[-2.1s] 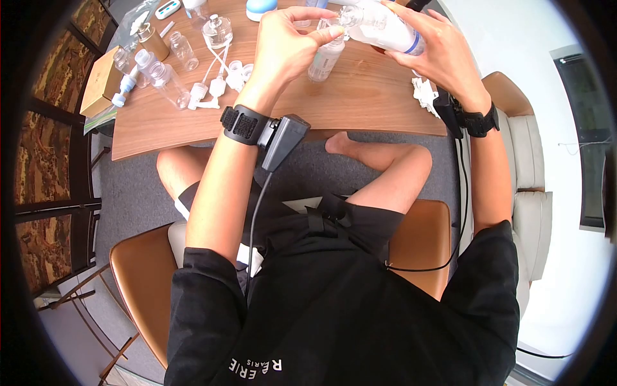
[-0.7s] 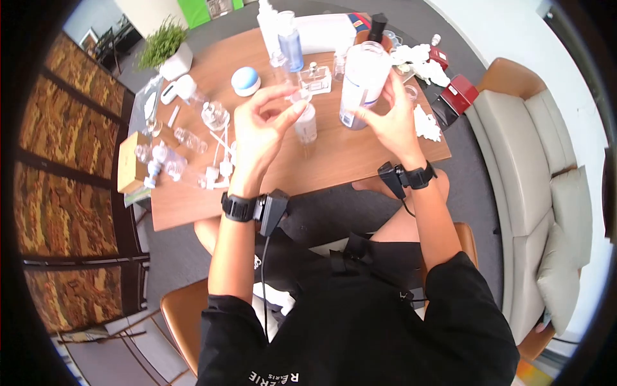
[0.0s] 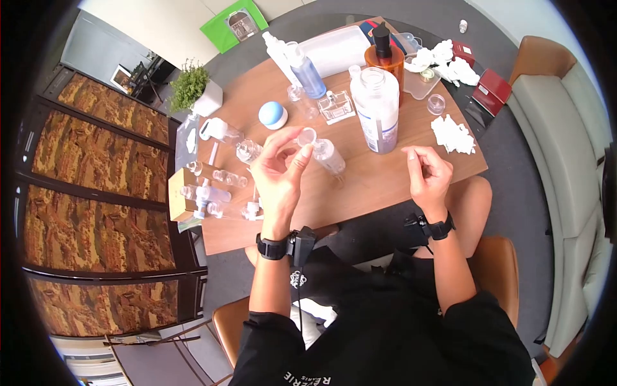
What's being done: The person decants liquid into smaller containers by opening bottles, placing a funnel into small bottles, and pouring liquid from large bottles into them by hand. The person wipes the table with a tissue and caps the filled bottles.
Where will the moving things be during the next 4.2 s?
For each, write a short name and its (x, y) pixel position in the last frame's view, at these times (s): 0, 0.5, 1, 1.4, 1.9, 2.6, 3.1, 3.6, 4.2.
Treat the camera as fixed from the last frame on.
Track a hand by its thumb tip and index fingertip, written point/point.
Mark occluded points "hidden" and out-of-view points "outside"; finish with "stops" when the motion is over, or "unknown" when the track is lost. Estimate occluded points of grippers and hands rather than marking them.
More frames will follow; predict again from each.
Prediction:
small clear funnel: (307, 137) (305, 135) (308, 135) (308, 135) (309, 135) (301, 128) (367, 50) (371, 76) (374, 77)
left hand: (308, 149)/(300, 130) (308, 147)/(297, 127) (310, 148)/(300, 127) (310, 147)/(301, 127) (311, 147)/(301, 127) (303, 141)/(292, 119) (370, 62)/(354, 46) (374, 83)/(360, 67) (262, 182)/(259, 177)

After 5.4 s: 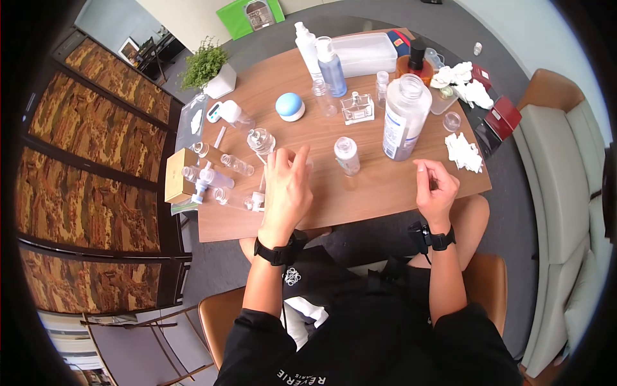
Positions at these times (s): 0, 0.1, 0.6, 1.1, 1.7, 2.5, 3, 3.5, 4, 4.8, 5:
small clear plastic bottle: (347, 156) (347, 156) (347, 156) (347, 156) (357, 152) (359, 143) (364, 143) (363, 144) (364, 144) (364, 143) (354, 144)
small translucent bottle cap: (308, 168) (309, 161) (335, 137) (343, 140) (343, 143) (340, 144) (345, 143) (345, 143) (348, 143) (348, 142) (336, 141)
left hand: (303, 171)/(309, 156) (307, 159)/(310, 146) (338, 147)/(329, 129) (344, 154)/(338, 133) (346, 147)/(343, 125) (346, 152)/(333, 129) (348, 151)/(343, 134) (346, 150)/(339, 135) (350, 152)/(344, 135) (350, 151)/(345, 135) (350, 153)/(344, 140)
right hand: (421, 163)/(418, 162) (421, 164)/(418, 162) (421, 163)/(419, 163) (420, 164)/(418, 164) (340, 163)/(351, 132) (350, 160)/(347, 141) (350, 162)/(349, 139) (352, 161)/(348, 146) (349, 162)/(348, 143) (348, 163)/(347, 144) (356, 160)/(354, 140)

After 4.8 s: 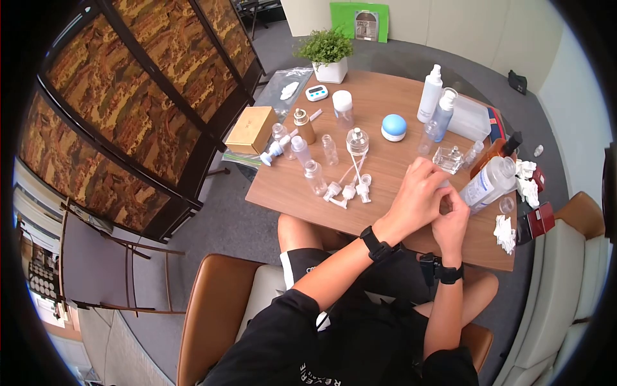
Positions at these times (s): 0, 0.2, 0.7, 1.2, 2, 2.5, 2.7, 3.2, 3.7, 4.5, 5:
small clear plastic bottle: (443, 190) (441, 187) (431, 177) (272, 161) (281, 165) stops
small translucent bottle cap: (444, 183) (441, 178) (430, 162) (255, 137) (269, 149) stops
small clear plastic bottle: (280, 133) (280, 133) (280, 133) (280, 133) (280, 133) (280, 133) (279, 132) (280, 125) (272, 108) (430, 191) (430, 191)
left hand: (444, 192)/(448, 177) (445, 193)/(448, 180) (435, 165)/(432, 146) (268, 140)/(253, 125) (280, 150)/(265, 137) (279, 130)/(271, 111) (280, 133)/(275, 114) (282, 136)/(278, 121) (267, 106)/(260, 82) (426, 197)/(432, 160) (431, 200)/(437, 161)
right hand: (430, 200)/(435, 184) (442, 200)/(448, 184) (465, 220)/(463, 210) stops

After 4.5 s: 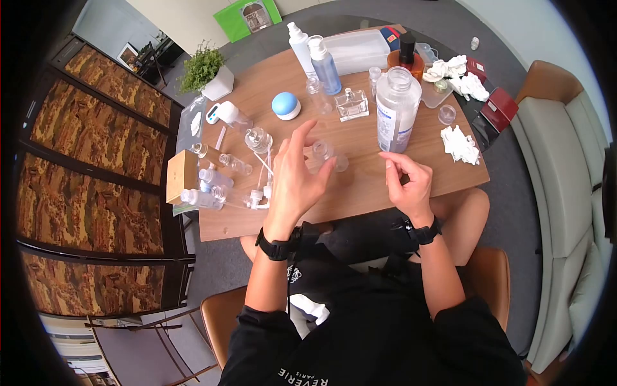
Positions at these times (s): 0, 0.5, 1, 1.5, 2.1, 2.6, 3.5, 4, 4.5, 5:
small clear funnel: (399, 79) (399, 79) (399, 79) (399, 79) (399, 79) (399, 79) (399, 79) (398, 78) (405, 65) (407, 61)
left hand: (330, 161)/(313, 122) (340, 160)/(320, 120) (311, 191)/(310, 197) (312, 192)/(309, 202) (312, 190)/(310, 201) (330, 165)/(310, 143) (320, 187)/(319, 192) stops
right hand: (388, 162)/(383, 154) (389, 160)/(382, 153) (393, 165)/(384, 156) (395, 165)/(386, 162) (378, 129)/(411, 79) (378, 125)/(400, 86) (429, 61)/(431, 49) (396, 86)/(398, 69) (405, 72)/(408, 54) (407, 68)/(413, 46)

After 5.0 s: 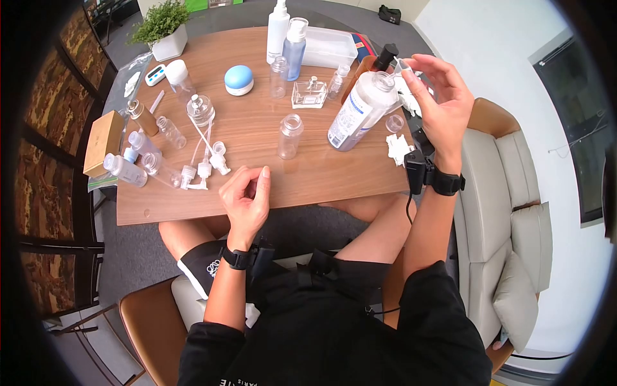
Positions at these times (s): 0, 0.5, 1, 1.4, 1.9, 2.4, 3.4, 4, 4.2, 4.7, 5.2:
large clear bottle with blue and white label: (362, 111) (362, 111) (362, 111) (362, 111) (362, 111) (362, 111) (365, 114) (342, 114) (339, 114) (332, 116) (332, 113)
small clear funnel: (401, 68) (397, 68) (333, 78) (296, 109) (293, 117) stops
left hand: (267, 169)/(264, 176) (268, 170)/(264, 176) (267, 171)/(266, 175) (266, 170)/(265, 175) (267, 170)/(266, 176) (268, 168)/(266, 173) (266, 138)/(259, 122) (290, 130)/(283, 105) (293, 128)/(287, 103) stops
right hand: (403, 73)/(413, 58) (399, 75)/(410, 59) (329, 88)/(340, 64) (296, 119)/(301, 99) (300, 133)/(308, 98) (393, 115)/(433, 96) (351, 117)/(379, 82) (335, 136)/(347, 89) (334, 135)/(342, 88) (332, 136)/(328, 89) (336, 131)/(330, 87)

